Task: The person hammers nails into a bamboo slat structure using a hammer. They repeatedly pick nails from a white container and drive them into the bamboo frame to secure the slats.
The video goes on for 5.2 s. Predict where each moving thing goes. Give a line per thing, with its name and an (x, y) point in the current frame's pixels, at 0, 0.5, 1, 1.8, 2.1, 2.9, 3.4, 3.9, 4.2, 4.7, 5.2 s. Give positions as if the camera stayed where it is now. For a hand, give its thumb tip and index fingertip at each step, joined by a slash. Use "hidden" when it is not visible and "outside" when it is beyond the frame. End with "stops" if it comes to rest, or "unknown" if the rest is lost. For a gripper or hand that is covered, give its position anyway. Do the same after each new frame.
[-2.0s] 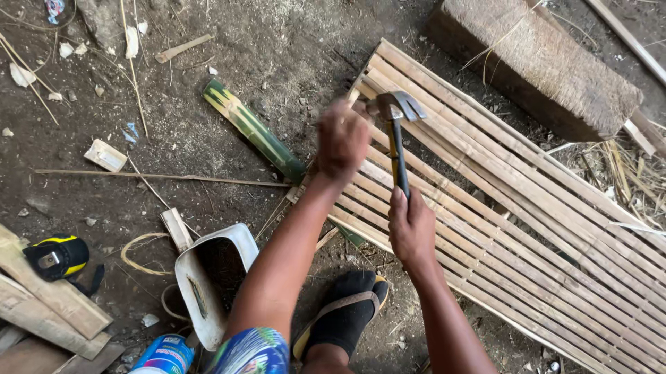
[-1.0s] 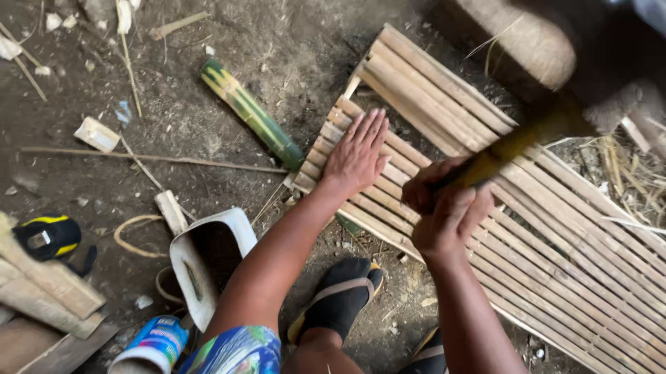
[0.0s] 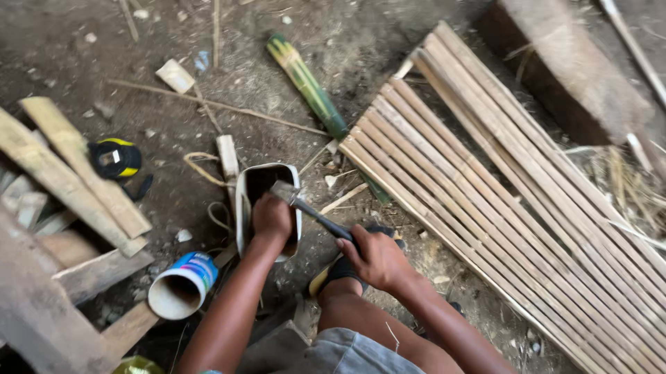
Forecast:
claw hammer with black and yellow handle: (312, 213) (390, 229) (528, 224) (523, 228) (515, 238) (586, 299) (526, 230) (531, 231) (500, 210) (320, 205) (323, 216)
loose bamboo slat: hidden hidden (553, 229) (546, 237) (547, 241) (538, 237) (540, 239) (547, 236) (517, 201) stops
left hand: (282, 196)/(283, 198) (327, 201)/(316, 196) (488, 197)/(487, 194) (495, 195)/(499, 195) (479, 178)/(485, 181) (484, 189)/(490, 184) (480, 182)/(494, 183) (486, 189)/(501, 184) (383, 169)/(396, 152) (282, 204)/(283, 206) (280, 203)/(278, 197)
right hand: (339, 243)/(351, 243) (416, 265)/(423, 271) (515, 263)/(506, 275) (513, 262)/(497, 274) (506, 271)/(491, 280) (544, 287)/(529, 277) (536, 266)/(525, 262) (514, 262)/(501, 272) (515, 260)/(498, 274) (356, 236)/(367, 247) (347, 251)/(354, 266)

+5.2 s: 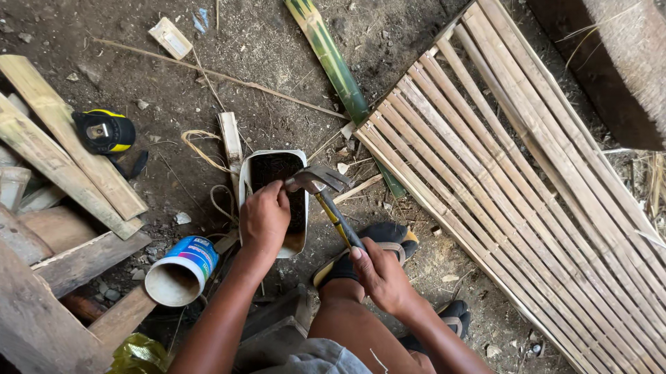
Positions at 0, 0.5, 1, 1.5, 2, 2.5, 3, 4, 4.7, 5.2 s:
claw hammer with black and yellow handle: (330, 208) (437, 123) (461, 94) (471, 83) (495, 90) (537, 51) (566, 78) (334, 215) (553, 223) (538, 226)
loose bamboo slat: (541, 187) (541, 187) (537, 209) (534, 210) (534, 232) stops
left hand: (283, 188)/(281, 180) (379, 77)/(382, 70) (425, 47)/(429, 44) (426, 48)/(426, 45) (452, 117)/(459, 87) (449, 120)/(453, 93) (454, 115)/(464, 85) (286, 191)/(287, 192) (523, 187)/(527, 188) (533, 185)/(540, 184)
right hand: (355, 249)/(360, 264) (436, 170)/(422, 191) (459, 146)/(443, 168) (462, 129)/(447, 151) (480, 152)/(459, 167) (515, 113)/(486, 127) (523, 146)/(490, 140) (367, 251)/(378, 252) (538, 254)/(525, 267) (524, 258)/(510, 267)

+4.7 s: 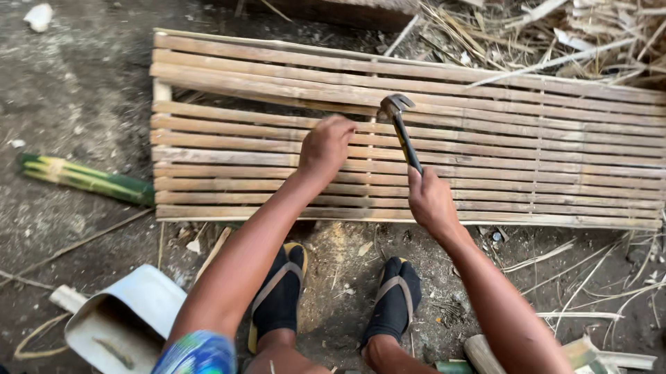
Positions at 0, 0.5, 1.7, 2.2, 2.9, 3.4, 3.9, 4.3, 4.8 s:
claw hammer with black and yellow handle: (403, 133) (400, 142) (403, 85) (437, 73) (399, 85) (408, 70) (419, 72) (370, 95) (191, 262)
loose bamboo slat: (432, 73) (432, 73) (439, 80) (443, 79) (438, 77) (437, 75) (442, 74) (420, 67) hidden
left hand: (349, 130)/(353, 127) (365, 116)/(367, 112) (369, 79)/(366, 77) (347, 72)/(353, 78) (352, 70)/(356, 70) (356, 71)/(355, 62) (355, 75)/(347, 40) (323, 96)/(318, 68) (169, 294)/(169, 290)
right hand: (411, 167)/(418, 183) (408, 178)/(411, 191) (408, 125)/(407, 144) (432, 135)/(420, 150) (403, 117)/(410, 128) (414, 116)/(415, 130) (414, 123)/(407, 136) (392, 131)/(396, 153) (237, 270)/(265, 269)

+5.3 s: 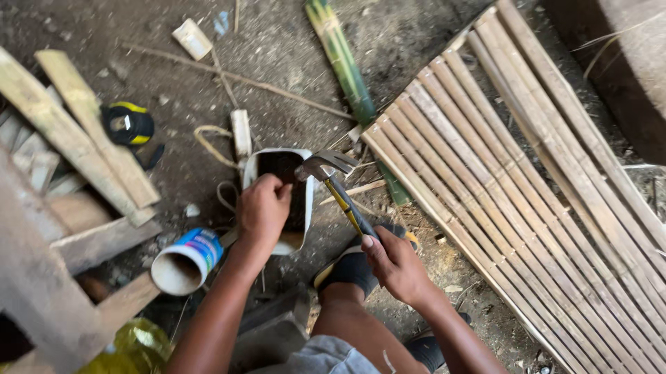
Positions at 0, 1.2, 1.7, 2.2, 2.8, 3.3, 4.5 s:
claw hammer with black and yellow handle: (340, 195) (554, 37) (565, 45) (556, 39) (544, 34) (475, 131) (402, 205)
loose bamboo slat: hidden (583, 163) (592, 175) stops
left hand: (290, 184)/(279, 189) (482, 13)/(485, 9) (509, 42)/(511, 21) (501, 68)/(516, 43) (499, 79)/(506, 53) (355, 157)/(366, 141) (335, 177)/(324, 176)
right hand: (366, 236)/(372, 252) (534, 81)/(509, 103) (541, 98)/(514, 121) (540, 67)/(512, 88) (526, 79)/(511, 96) (465, 183)/(448, 201) (428, 254)/(426, 264)

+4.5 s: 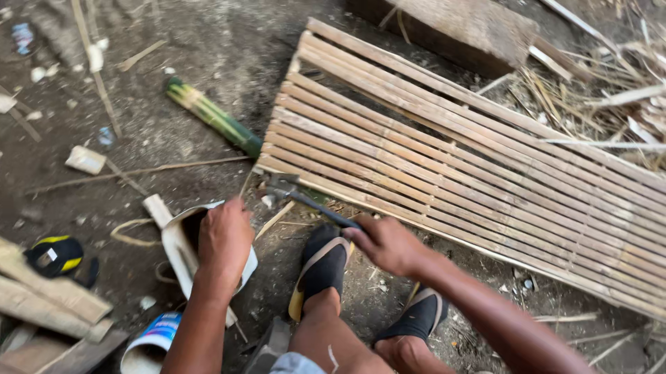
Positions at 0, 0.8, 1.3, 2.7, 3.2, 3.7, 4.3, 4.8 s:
claw hammer with black and yellow handle: (312, 205) (479, 152) (479, 147) (490, 144) (503, 138) (537, 132) (490, 138) (492, 136)
loose bamboo slat: hidden (486, 159) (486, 159) (490, 158) (490, 155) (490, 155) (496, 154) (478, 134)
left hand: (252, 210)/(244, 213) (447, 121)/(451, 118) (446, 128)/(447, 124) (435, 120)/(432, 114) (436, 113)/(433, 116) (434, 118)/(431, 119) (433, 115)/(437, 74) (442, 96)/(427, 63)
right hand: (349, 233)/(359, 242) (478, 184)/(472, 199) (474, 181)/(467, 199) (490, 177)/(487, 196) (503, 176)/(503, 192) (509, 178)/(497, 187) (495, 170)/(485, 181) (484, 174)/(474, 187)

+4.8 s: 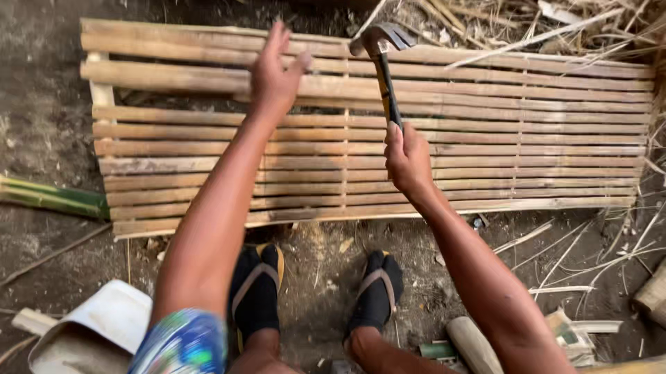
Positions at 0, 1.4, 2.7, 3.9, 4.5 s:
claw hammer with black and yellow handle: (385, 78) (152, 35) (193, 18) (153, 48) (173, 215)
left hand: (311, 48)/(277, 12) (80, 64)/(75, 54) (188, 45)/(182, 37) (201, 92)/(185, 64) (159, 289)/(161, 286)
right hand: (391, 127)/(387, 143) (180, 60)/(208, 88) (227, 83)/(242, 110) (206, 95)/(228, 119) (213, 258)/(242, 266)

